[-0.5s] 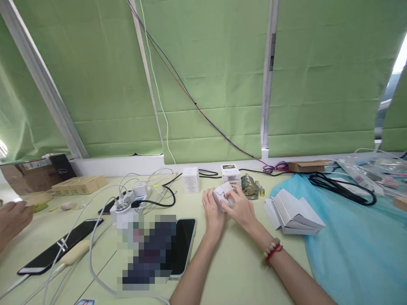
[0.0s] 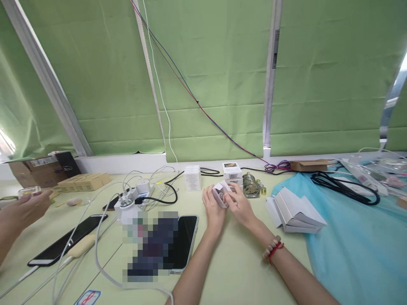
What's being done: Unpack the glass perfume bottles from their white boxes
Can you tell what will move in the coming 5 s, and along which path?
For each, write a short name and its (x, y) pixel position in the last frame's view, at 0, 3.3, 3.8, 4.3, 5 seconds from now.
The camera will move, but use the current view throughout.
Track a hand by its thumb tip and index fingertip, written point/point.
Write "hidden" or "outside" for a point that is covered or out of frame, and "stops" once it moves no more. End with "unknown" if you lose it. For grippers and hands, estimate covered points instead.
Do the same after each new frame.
right hand: (227, 195)/(223, 202) (233, 200)/(229, 202) (232, 200)/(228, 201) (234, 199)/(229, 197) (230, 194)/(229, 188)

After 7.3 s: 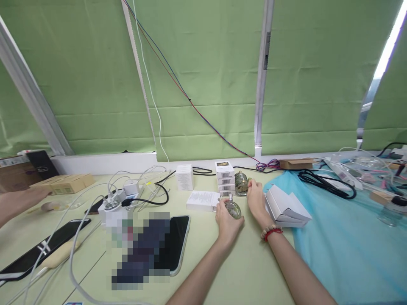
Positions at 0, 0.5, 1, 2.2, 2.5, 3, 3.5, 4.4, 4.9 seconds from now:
right hand: (253, 186)/(248, 185) (255, 197)/(250, 197) unknown

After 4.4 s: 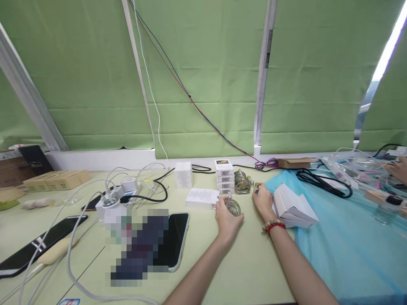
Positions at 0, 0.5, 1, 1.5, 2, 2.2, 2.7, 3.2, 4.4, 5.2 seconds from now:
round glass perfume bottle: (233, 207) (233, 207) (233, 206) (230, 203) (222, 201) (221, 199) (217, 199) (221, 204) hidden hidden
small bottle cap: (256, 190) (253, 190) (255, 189) (233, 185) (219, 190) (218, 189) (219, 192) hidden hidden hidden
left hand: (239, 215)/(229, 199) (240, 216)/(230, 199) (240, 215)/(229, 199) (236, 210)/(227, 194) (224, 207)/(219, 194) (225, 203)/(220, 193) (222, 199)/(218, 196) (225, 206)/(225, 201) (227, 205)/(222, 202) (231, 215)/(233, 213)
right hand: (256, 192)/(259, 185) (253, 194)/(261, 180) (258, 193)/(261, 180) (233, 180)/(235, 190) (219, 191)/(220, 187) (219, 191)/(220, 182) (220, 192)/(219, 182) (221, 194)/(231, 206) (215, 195)/(223, 202) (232, 215)/(240, 223)

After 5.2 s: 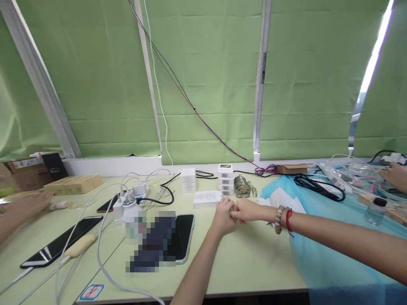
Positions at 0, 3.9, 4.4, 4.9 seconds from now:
left hand: (232, 216)/(234, 214) (240, 198)/(237, 193) (239, 200)/(238, 192) (230, 201)/(237, 195)
right hand: (233, 215)/(240, 222) (245, 182)/(247, 181) (242, 184)/(245, 180) unknown

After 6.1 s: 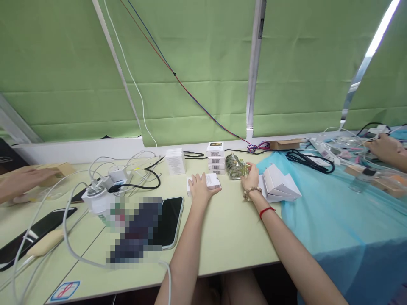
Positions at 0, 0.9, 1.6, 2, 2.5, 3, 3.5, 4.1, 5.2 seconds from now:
white perfume box: (203, 182) (205, 174) (196, 177) (196, 176) (198, 170) (202, 167) (203, 167) (212, 167) (214, 143)
white cardboard insert: hidden (219, 170) (216, 175) (221, 171) (226, 165) (279, 167) (271, 174) (266, 172) (266, 172)
left hand: (220, 188)/(204, 175) (215, 179)/(209, 165) (204, 180)/(203, 167) (201, 182)/(197, 167) (204, 175)/(190, 165) (210, 171)/(191, 163) (211, 172)/(192, 164) (202, 161)/(212, 159) (210, 175)/(201, 167)
right hand: (244, 176)/(246, 164) (217, 180)/(215, 179) (222, 174)/(221, 182) (235, 164)/(233, 171) (248, 160)/(242, 163) (288, 174)/(280, 169) (282, 189)/(276, 189) (260, 186)/(255, 172) (213, 149)/(208, 143)

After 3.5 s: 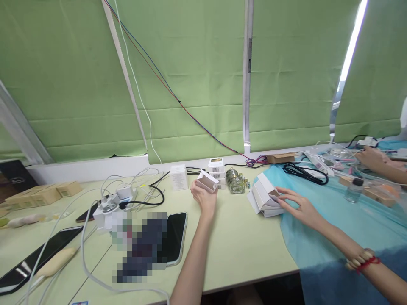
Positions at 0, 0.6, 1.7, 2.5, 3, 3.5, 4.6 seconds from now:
white perfume box: (207, 182) (215, 182) (216, 159) stops
left hand: (214, 187)/(196, 180) (206, 177)/(215, 175) (213, 190)/(205, 182) (214, 183)/(204, 171) (214, 173)/(211, 161) (213, 172)/(210, 160) (215, 175)/(209, 161)
right hand: (280, 201)/(276, 201) (258, 198)/(253, 185) (215, 165)/(210, 159) (225, 156)/(227, 151) (220, 161)/(218, 158) stops

